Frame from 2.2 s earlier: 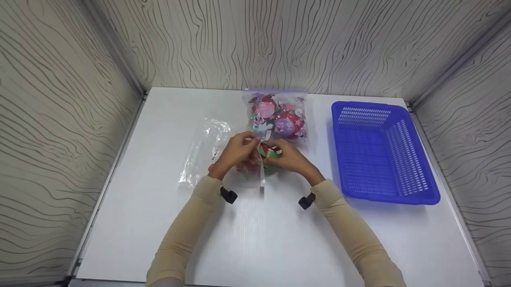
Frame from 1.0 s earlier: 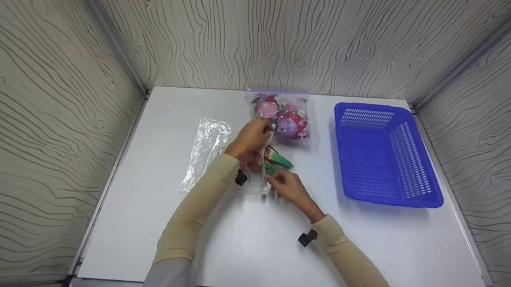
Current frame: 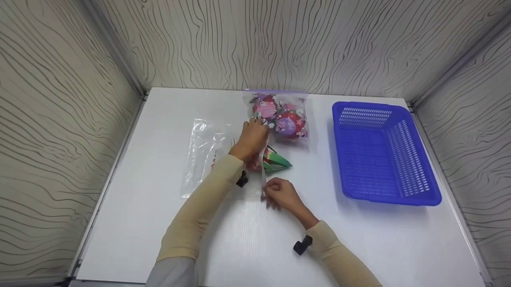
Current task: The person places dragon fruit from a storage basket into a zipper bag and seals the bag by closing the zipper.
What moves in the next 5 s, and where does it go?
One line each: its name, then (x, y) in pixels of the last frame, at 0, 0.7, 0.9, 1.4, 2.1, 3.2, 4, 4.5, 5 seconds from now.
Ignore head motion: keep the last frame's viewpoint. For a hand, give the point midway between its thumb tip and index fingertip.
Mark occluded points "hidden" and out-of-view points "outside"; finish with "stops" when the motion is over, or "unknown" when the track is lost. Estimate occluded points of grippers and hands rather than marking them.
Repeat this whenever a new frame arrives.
clear zipper bag with pink strip and red lettering: (224, 159) (238, 161) (242, 164) (249, 167) (260, 160) (267, 149) stops
left hand: (275, 141) (270, 134) (268, 132) (263, 127) (253, 123) (236, 118) (233, 123) (232, 124) (231, 118)
right hand: (270, 195) (281, 185) (285, 180) (294, 173) (304, 161) (314, 142) (325, 132) stops

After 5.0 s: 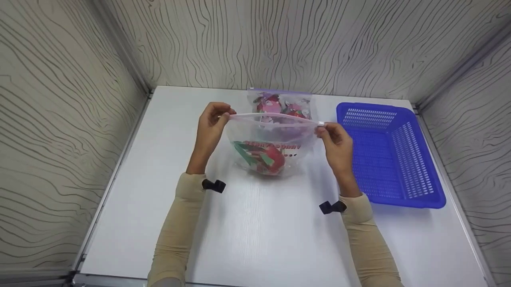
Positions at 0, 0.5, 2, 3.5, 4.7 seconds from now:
left hand: (235, 117) (274, 103) (328, 128) (324, 125) (310, 124)

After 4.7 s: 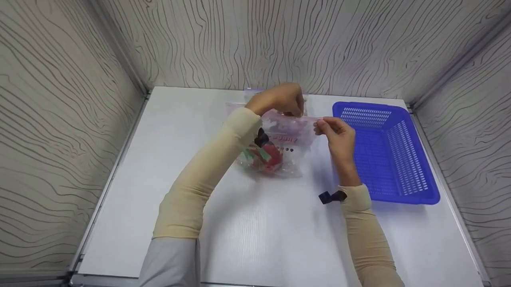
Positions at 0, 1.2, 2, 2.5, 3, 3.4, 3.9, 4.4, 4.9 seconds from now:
left hand: (306, 122) (283, 119) (267, 118) (256, 115) (247, 114) (243, 114) (244, 111) (244, 120) (257, 151)

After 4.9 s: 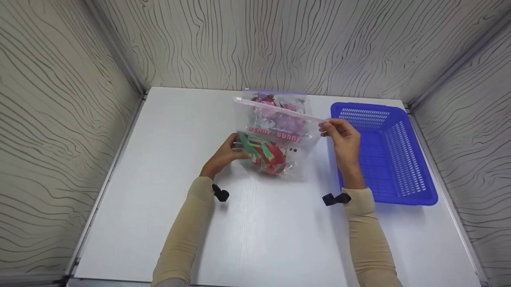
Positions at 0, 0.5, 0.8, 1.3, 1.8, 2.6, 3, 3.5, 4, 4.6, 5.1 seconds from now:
clear zipper bag with pink strip and red lettering: (275, 140) (272, 144) (274, 145) (273, 143) (272, 142) (267, 137) (259, 131) (251, 127) (239, 120) (228, 111) (221, 109)
red and green dragon fruit toy: (265, 155) (265, 158) (266, 159) (265, 159) (266, 158) (261, 158) (254, 153) (247, 148) (236, 141) (223, 132) (218, 127)
left hand: (255, 152) (256, 157) (256, 156) (257, 158) (257, 160) (251, 158) (245, 153) (234, 149) (224, 144) (211, 133) (205, 128)
right hand: (331, 130) (326, 136) (307, 152) (296, 162) (292, 166) (285, 165) (281, 158) (274, 152) (266, 145) (253, 142) (248, 140)

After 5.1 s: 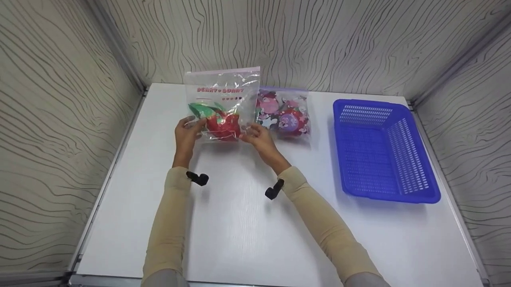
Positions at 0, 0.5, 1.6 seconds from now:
left hand: (206, 125) (202, 125) (196, 132)
right hand: (249, 137) (245, 139) (242, 147)

